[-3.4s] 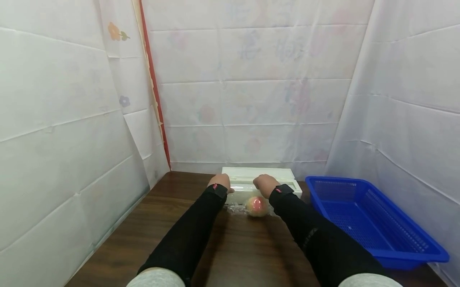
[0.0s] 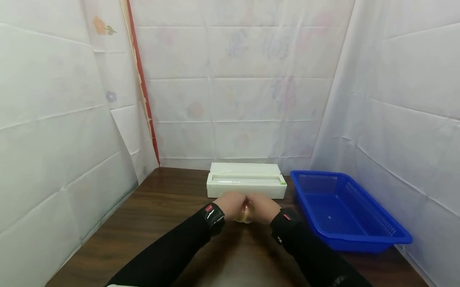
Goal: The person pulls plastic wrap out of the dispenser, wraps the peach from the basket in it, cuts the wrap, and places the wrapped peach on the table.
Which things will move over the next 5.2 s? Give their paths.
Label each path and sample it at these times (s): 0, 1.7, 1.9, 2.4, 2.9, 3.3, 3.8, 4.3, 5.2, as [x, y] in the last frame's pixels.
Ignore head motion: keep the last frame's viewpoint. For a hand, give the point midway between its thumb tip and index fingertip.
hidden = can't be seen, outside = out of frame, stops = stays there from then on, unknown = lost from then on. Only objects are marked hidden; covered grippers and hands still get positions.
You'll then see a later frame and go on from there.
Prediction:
yellow-pink peach: [246, 211] [247, 209] [247, 209] [245, 201] [245, 191] [246, 190] [243, 190] [241, 187] [238, 184]
clear plastic wrap sheet: [246, 213] [247, 211] [247, 211] [247, 204] [248, 193] [246, 195] [242, 205] [245, 201] [239, 187]
left hand: [237, 211] [238, 215] [240, 216] [241, 204] [244, 193] [250, 190] [245, 185] [238, 180] [234, 173]
right hand: [239, 209] [241, 214] [241, 213] [241, 204] [242, 190] [244, 186] [242, 186] [237, 191] [233, 186]

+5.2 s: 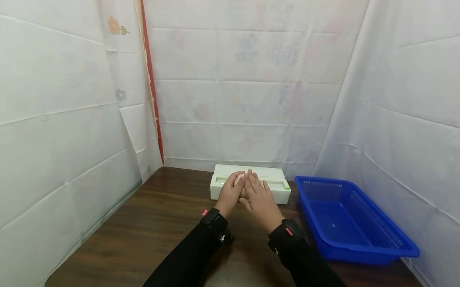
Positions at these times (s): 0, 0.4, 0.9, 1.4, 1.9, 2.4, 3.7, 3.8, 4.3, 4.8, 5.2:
yellow-pink peach: [242, 186] [240, 184] [239, 183] [242, 182] [242, 181] [248, 186] [253, 187] [254, 187] [256, 186] [252, 190] [250, 193]
clear plastic wrap sheet: [242, 189] [248, 197] [248, 193] [248, 193] [248, 190] [252, 190] [253, 187] [254, 187] [256, 186] [252, 190] [250, 193]
left hand: [238, 174] [236, 176] [236, 176] [244, 181] [241, 174] [248, 184] [254, 176] [256, 177] [251, 175] [244, 178] [242, 182]
right hand: [237, 188] [248, 185] [245, 196] [243, 196] [243, 194] [251, 187] [254, 172] [255, 174] [252, 175] [252, 177] [249, 182]

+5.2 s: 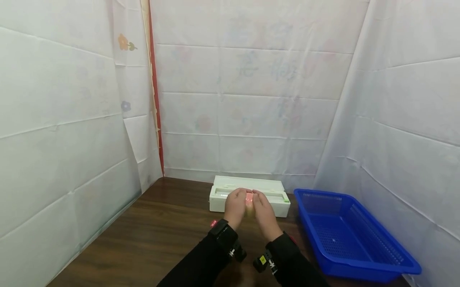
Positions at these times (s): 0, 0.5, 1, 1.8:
yellow-pink peach: [249, 204] [249, 224] [248, 226] hidden
clear plastic wrap sheet: [249, 204] [249, 224] [248, 226] hidden
left hand: [242, 192] [245, 214] [244, 213] unknown
right hand: [248, 192] [247, 211] [244, 211] unknown

